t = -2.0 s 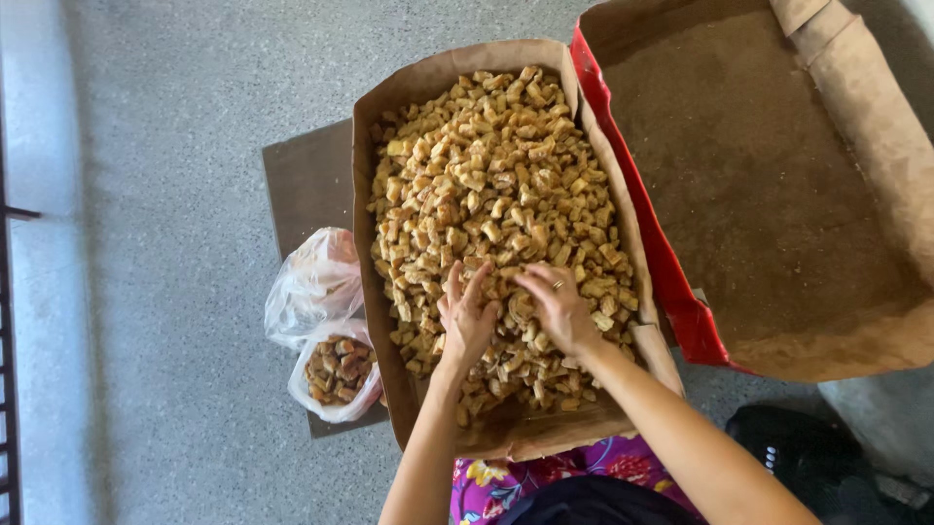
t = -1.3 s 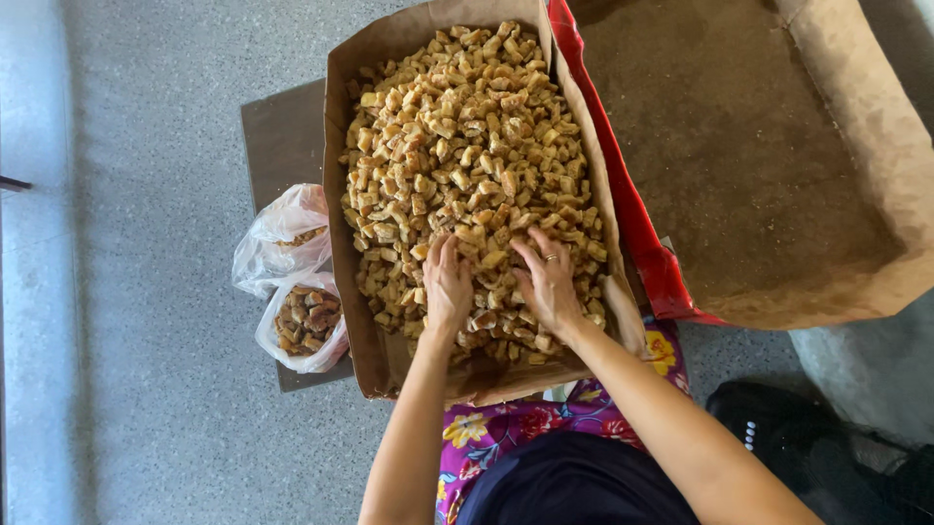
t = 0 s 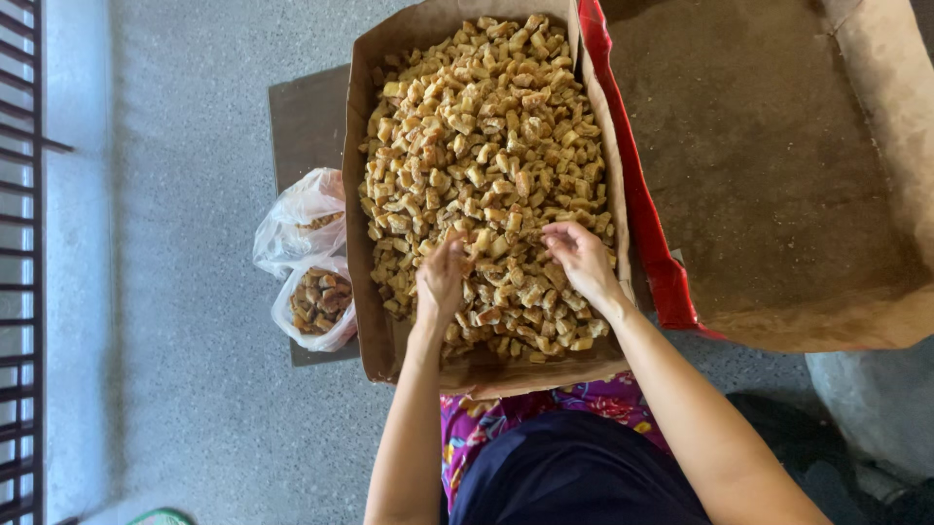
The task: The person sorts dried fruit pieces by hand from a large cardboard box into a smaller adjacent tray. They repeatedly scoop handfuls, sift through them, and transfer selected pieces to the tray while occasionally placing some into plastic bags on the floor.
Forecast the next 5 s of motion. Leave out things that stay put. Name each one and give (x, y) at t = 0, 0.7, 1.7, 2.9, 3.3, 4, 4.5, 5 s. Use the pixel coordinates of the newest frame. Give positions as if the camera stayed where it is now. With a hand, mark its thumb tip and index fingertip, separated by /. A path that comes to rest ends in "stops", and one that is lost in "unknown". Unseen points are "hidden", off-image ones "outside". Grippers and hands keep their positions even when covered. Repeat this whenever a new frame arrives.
pale yellow dried fruit piece: hidden hidden hidden hidden hidden (529, 191) (474, 269) (300, 312)
left hand: (453, 247)/(463, 240) (468, 283)/(468, 269) (506, 271)/(483, 233) (495, 270)/(479, 249) (503, 271)/(490, 249) (502, 264)/(490, 251) (474, 281)/(469, 271) (302, 321)/(291, 317)
right hand: (549, 244)/(542, 236) (555, 282)/(552, 263) (564, 231)/(577, 191) (561, 238)/(554, 220) (569, 132)/(568, 111) (553, 194)/(549, 180) (491, 253)/(492, 227) (477, 273)/(482, 227)

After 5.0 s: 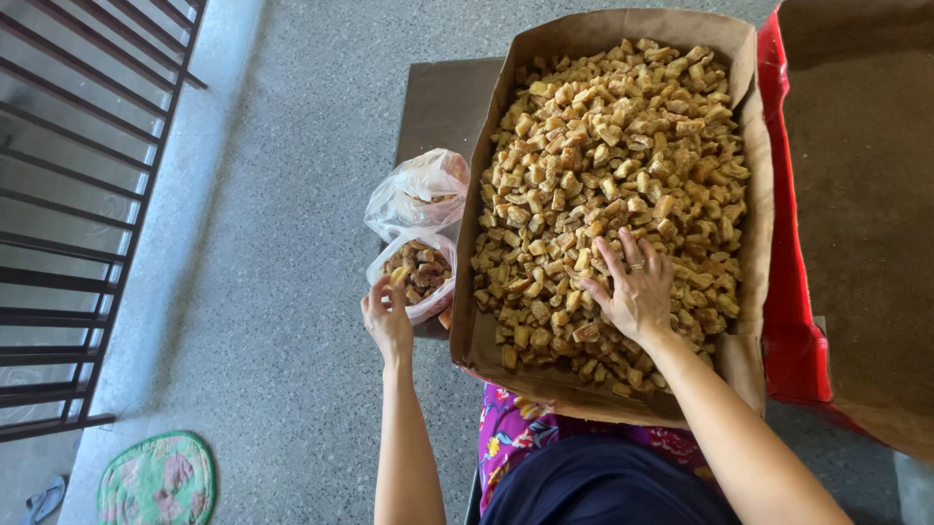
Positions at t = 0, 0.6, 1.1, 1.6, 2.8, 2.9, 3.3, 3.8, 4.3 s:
left hand: (399, 285)/(388, 278) (492, 253)/(486, 237) (539, 287)/(551, 265) (572, 262)/(561, 234) (381, 285)/(383, 286) (378, 286)/(372, 285) (397, 302)/(365, 264) (401, 302)/(369, 258) (383, 300)/(341, 278)
right hand: (584, 283)/(602, 238) (594, 283)/(614, 239) (671, 240)/(667, 233) (597, 252)/(595, 233) (444, 233)/(435, 231) (445, 233)/(438, 230) (451, 234)/(425, 229) (451, 235)/(420, 220) (604, 222)/(604, 189)

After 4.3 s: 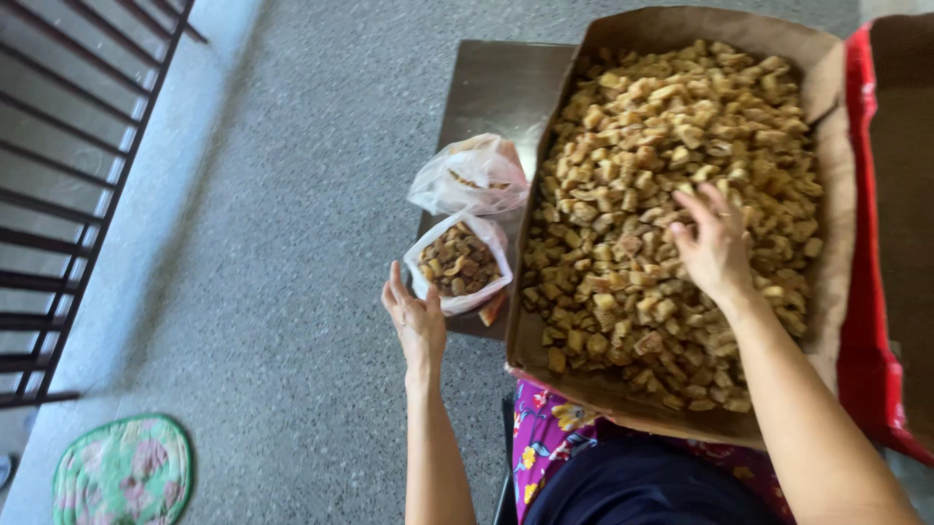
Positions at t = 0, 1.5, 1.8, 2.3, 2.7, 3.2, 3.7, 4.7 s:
left hand: (434, 289)/(393, 263) (601, 244)/(608, 235) (618, 240)/(619, 222) (599, 236)/(600, 206) (592, 222)/(597, 202) (696, 229)/(686, 219) (676, 256)/(671, 233) (639, 266)/(651, 231)
right hand: (672, 228)/(675, 193) (688, 289)/(698, 261) (690, 289)/(701, 262) (688, 289)/(698, 262) (687, 291)/(697, 263) (686, 291)/(698, 261) (685, 289)/(698, 260) (857, 244)/(788, 235)

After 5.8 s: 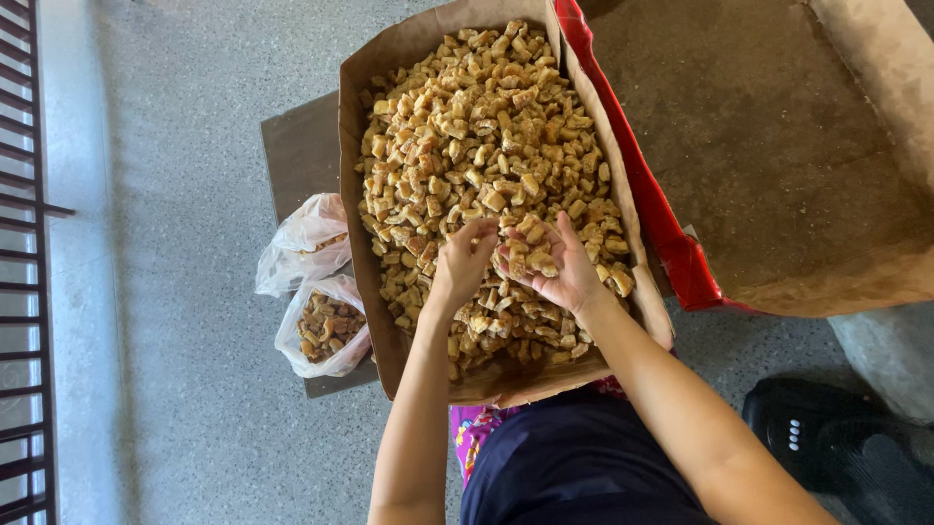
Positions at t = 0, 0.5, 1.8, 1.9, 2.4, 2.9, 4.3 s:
handful of dried fruit pieces: (530, 249) (542, 244) (749, 128) stops
handful of dried fruit pieces: hidden hidden hidden hidden (513, 236) (519, 243) (532, 252)
left hand: (495, 232)/(499, 225) (488, 256)/(487, 242) (579, 307)/(577, 248) (574, 312)/(575, 248) (492, 240)/(485, 225) (483, 232)/(466, 211) (507, 234)/(504, 218)
right hand: (565, 212)/(520, 220) (575, 213)/(536, 220) (615, 304)/(585, 244) (614, 311)/(581, 249) (540, 244)/(531, 214) (544, 228)/(521, 220) (561, 220)/(521, 228)

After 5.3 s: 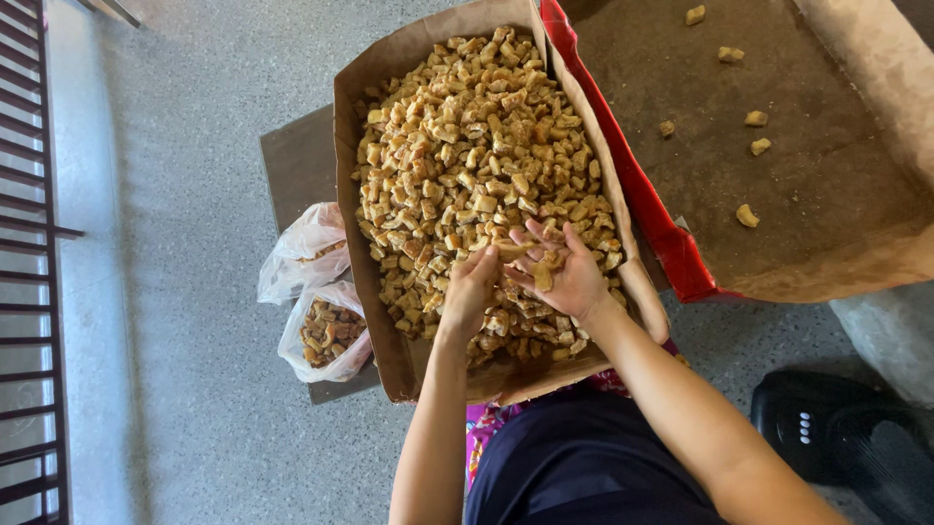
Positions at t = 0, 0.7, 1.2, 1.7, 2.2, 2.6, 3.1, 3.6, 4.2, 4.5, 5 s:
handful of dried fruit pieces: (536, 258) (516, 266) (514, 262) (516, 258) (514, 257) (538, 265) (531, 273) (643, 196) (752, 134) stops
left hand: (492, 251)/(511, 249) (466, 229)/(508, 228) (466, 238)/(493, 234) (488, 241)/(492, 235) (486, 241)/(500, 251) (521, 244)/(524, 236) (506, 211)/(524, 205) (533, 285)/(483, 237) (536, 284)/(500, 227) (533, 284)/(517, 234) (484, 238)/(486, 227)
right hand: (568, 226)/(528, 223) (557, 226)/(518, 230) (564, 223)/(526, 222) (532, 233)/(507, 239) (530, 241)/(517, 241) (561, 219)/(524, 229) (555, 224)/(512, 242) (675, 154)/(654, 162) (620, 180)/(621, 178) (551, 248)/(552, 239) (554, 233)/(541, 229)

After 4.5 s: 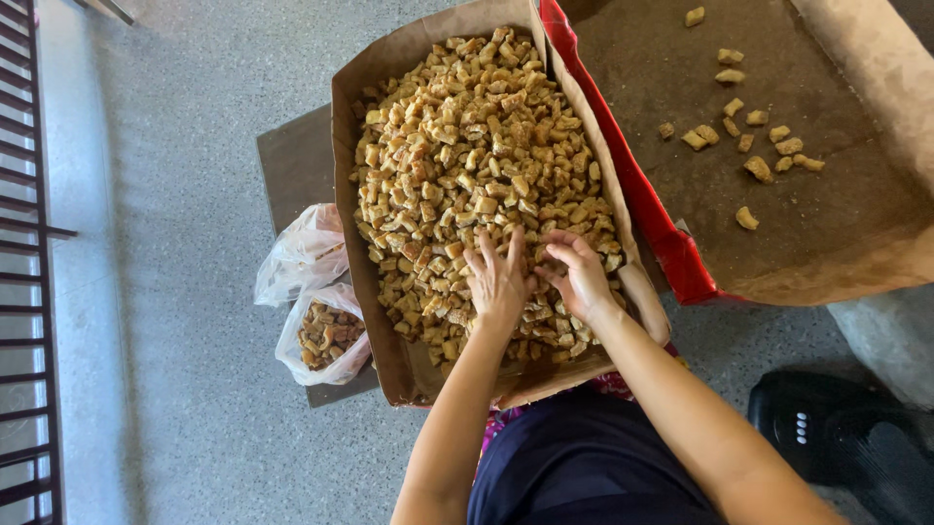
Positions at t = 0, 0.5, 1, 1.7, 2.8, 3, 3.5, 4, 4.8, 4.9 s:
handful of dried fruit pieces: hidden (527, 252) (537, 259) (557, 259) (554, 269) (540, 269) (545, 260) (548, 262) (587, 248) (587, 247)
left hand: (532, 283)/(516, 232) (482, 237)/(485, 225) (496, 228)/(495, 207) (525, 265)/(523, 257) (479, 255)/(472, 245) (504, 241)/(508, 232) (531, 262)/(535, 247) (520, 256)/(523, 246) (528, 281)/(506, 260) (521, 286)/(505, 260)
right hand: (550, 247)/(551, 237) (553, 232)/(540, 227) (559, 217)/(527, 226) (599, 215)/(549, 214) (575, 230)/(552, 233) (564, 229)/(532, 236) (562, 237)/(538, 228) (571, 233)/(538, 231) (614, 220)/(581, 219) (614, 220)/(582, 220)

